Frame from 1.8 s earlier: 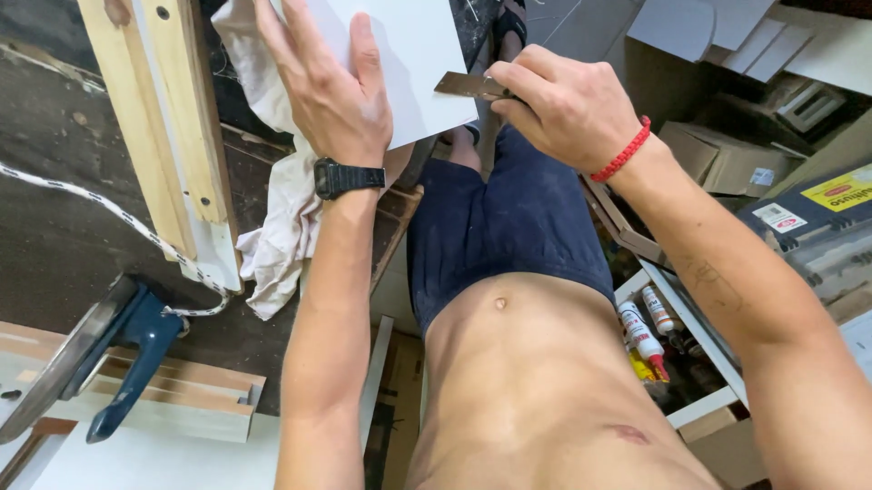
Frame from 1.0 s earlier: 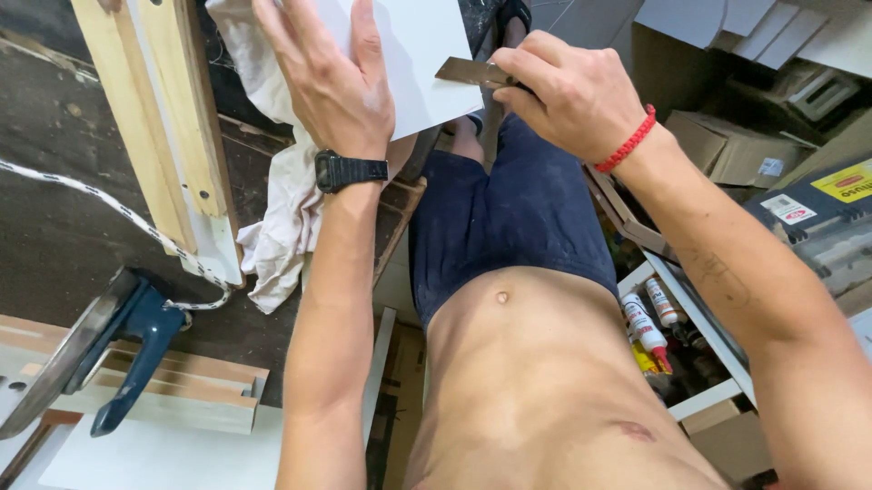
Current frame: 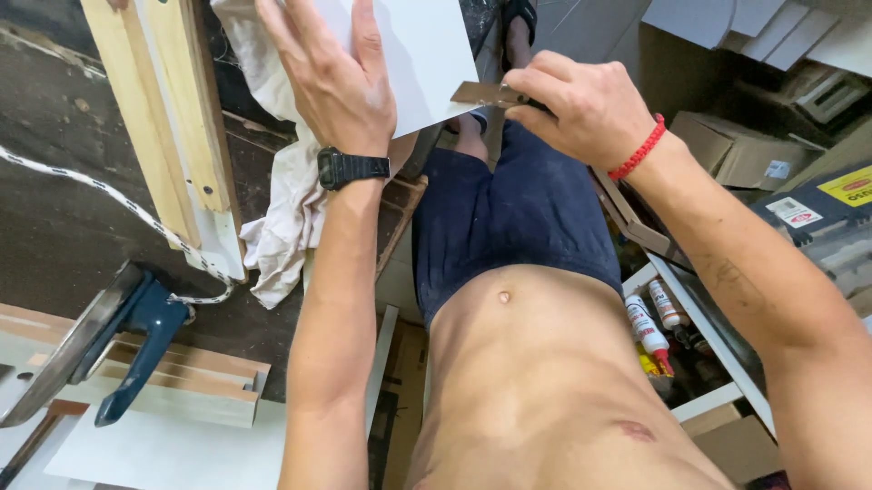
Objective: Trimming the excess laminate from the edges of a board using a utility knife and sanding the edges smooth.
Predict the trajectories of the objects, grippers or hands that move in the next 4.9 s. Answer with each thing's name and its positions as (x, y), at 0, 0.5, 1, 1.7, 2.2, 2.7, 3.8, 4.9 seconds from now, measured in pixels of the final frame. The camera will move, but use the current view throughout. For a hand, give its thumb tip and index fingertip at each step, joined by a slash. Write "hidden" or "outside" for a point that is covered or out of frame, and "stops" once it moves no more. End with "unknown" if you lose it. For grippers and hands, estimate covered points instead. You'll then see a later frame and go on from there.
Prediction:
small white laminated board: (409, 45) (411, 49) (409, 50) (410, 52) (412, 55) (412, 57) (380, 3) outside
utility knife: (520, 99) (504, 72) (504, 77) (511, 88) (510, 91) (504, 91) (503, 58) outside
left hand: (358, 4)/outside (359, 7)/outside (356, 10)/outside (356, 10)/outside (358, 15)/outside (359, 16)/outside outside (432, 49)/outside
right hand: (513, 105)/(514, 83) (496, 79)/(500, 55) (498, 83)/(504, 61) (505, 95)/(509, 75) (506, 98)/(510, 78) (500, 97)/(505, 76) (466, 90)/(509, 82) outside

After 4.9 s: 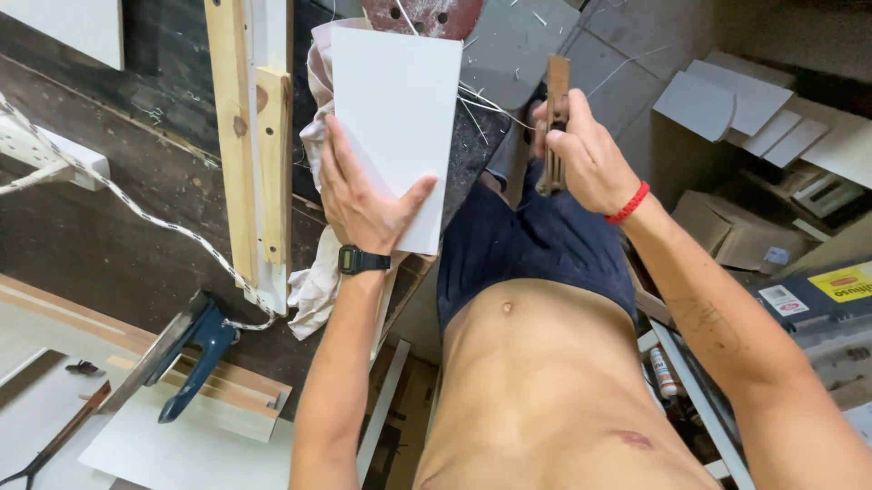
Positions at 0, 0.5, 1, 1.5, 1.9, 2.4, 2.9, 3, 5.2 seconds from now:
utility knife: (555, 129) (499, 122) (501, 106) (506, 90) (512, 63) (511, 55) (511, 53) (514, 42) hidden
left hand: (439, 184)/(323, 117) (424, 173)/(321, 120) (425, 174)/(320, 121) (425, 174)/(320, 121) (426, 174)/(320, 122) (426, 175)/(321, 121) (427, 175)/(322, 121) (428, 174)/(323, 122) (436, 187)/(321, 124)
right hand: (545, 132)/(540, 119) (481, 132)/(477, 121) (481, 111)/(470, 107) (485, 100)/(469, 97) (493, 77)/(479, 73) (494, 68)/(483, 62) (497, 56)/(485, 52) (503, 51)/(485, 47) unknown

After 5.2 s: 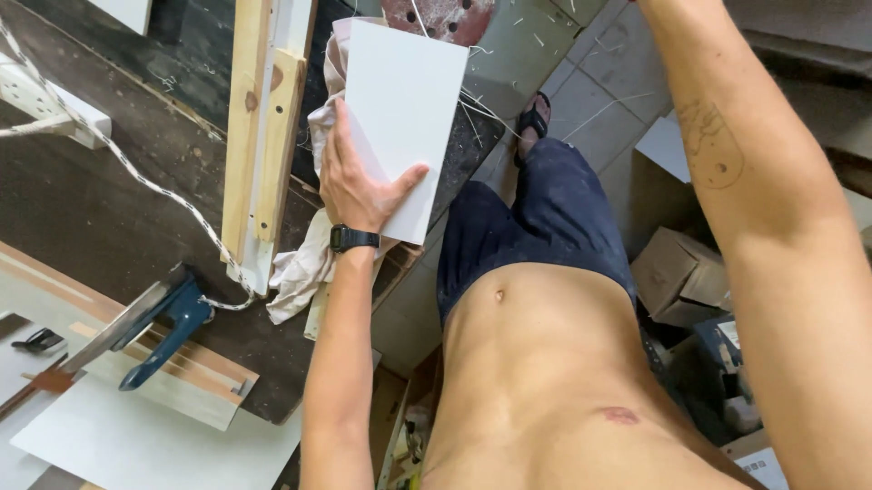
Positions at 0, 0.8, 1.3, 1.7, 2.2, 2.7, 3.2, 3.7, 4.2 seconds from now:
small white laminated board: (402, 129) (398, 125) (402, 124) (353, 152) (382, 169) (392, 169) (401, 155) (398, 139) (394, 124)
utility knife: hidden hidden hidden outside outside outside outside outside (536, 167)
left hand: (433, 170)/(333, 98) (423, 161)/(332, 102) (403, 145)/(332, 99) (354, 182)/(312, 159) (368, 210)/(374, 209) (364, 174)/(310, 147) (401, 153)/(326, 101) (388, 125)/(312, 93) (385, 114)/(312, 99)

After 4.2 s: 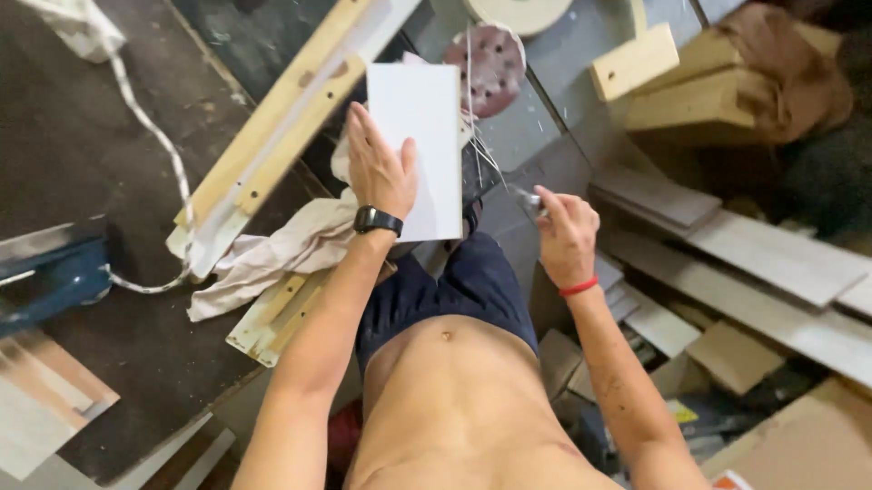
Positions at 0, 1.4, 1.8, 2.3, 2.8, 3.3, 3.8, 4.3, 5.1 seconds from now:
small white laminated board: (416, 150) (419, 172) (423, 184) (424, 188) (424, 190) (423, 190) (424, 185) (422, 175) (426, 134)
utility knife: (537, 207) (496, 237) (497, 236) (493, 243) (493, 237) (495, 227) (497, 208) (503, 170) (518, 190)
left hand: (408, 141)/(357, 103) (411, 154)/(361, 125) (408, 155)/(361, 127) (411, 157)/(365, 127) (411, 155)/(366, 126) (409, 158)/(363, 128) (410, 158)/(363, 126) (411, 156)/(363, 123) (416, 154)/(370, 118)
right hand: (543, 211)/(538, 187) (478, 237)/(476, 231) (475, 234)/(475, 228) (476, 245)/(472, 237) (474, 240)/(470, 234) (476, 230)/(470, 223) (477, 212)/(472, 204) (484, 174)/(479, 166) unknown

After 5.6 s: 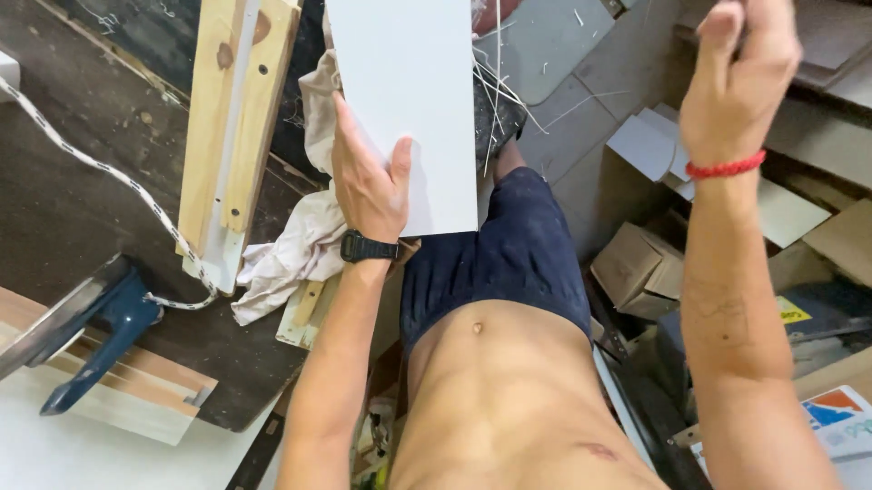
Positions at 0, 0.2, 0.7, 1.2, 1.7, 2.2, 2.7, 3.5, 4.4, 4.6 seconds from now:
small white laminated board: (409, 106) (401, 111) (419, 116) (439, 105) (454, 123) (436, 121) (446, 114) (471, 95) (472, 89) (478, 83)
utility knife: (566, 170) (571, 175) (544, 170) (580, 153) (569, 161) (556, 150) (566, 153) (534, 153) stops
left hand: (406, 142)/(334, 97) (405, 144)/(333, 105) (419, 152)/(397, 96) (523, 150)/(497, 93) (531, 148)/(482, 110) (522, 145)/(473, 107) (522, 145)/(473, 105) (537, 126)/(480, 98) (537, 121)/(476, 97) (547, 115)/(481, 101)

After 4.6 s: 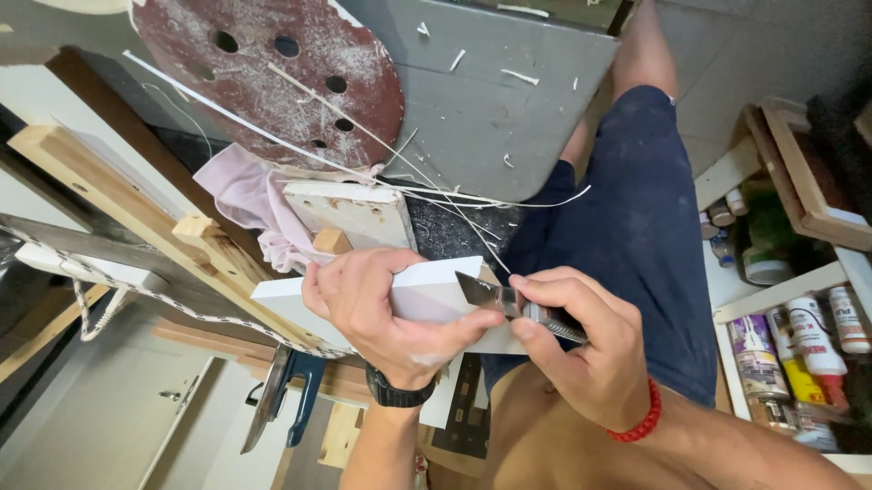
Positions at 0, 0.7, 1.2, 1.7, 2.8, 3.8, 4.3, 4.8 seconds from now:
small white laminated board: (386, 302) (386, 295) (386, 294) (387, 295) (392, 337) (372, 340) outside outside
utility knife: (534, 310) (531, 304) (529, 292) (533, 279) (583, 284) (566, 359) (526, 371) (638, 329)
left hand: (506, 314)/(422, 278) (503, 297)/(421, 273) (497, 280)/(421, 273) (498, 285)/(418, 271) (369, 370)/(305, 363) (285, 351)/(267, 332) outside outside
right hand: (519, 316)/(522, 297) (516, 309)/(516, 289) (515, 297)/(519, 289) (520, 283)/(518, 268) (525, 287)/(540, 270) (535, 350)/(539, 354) (499, 379)/(491, 356) (595, 325)/(586, 307)

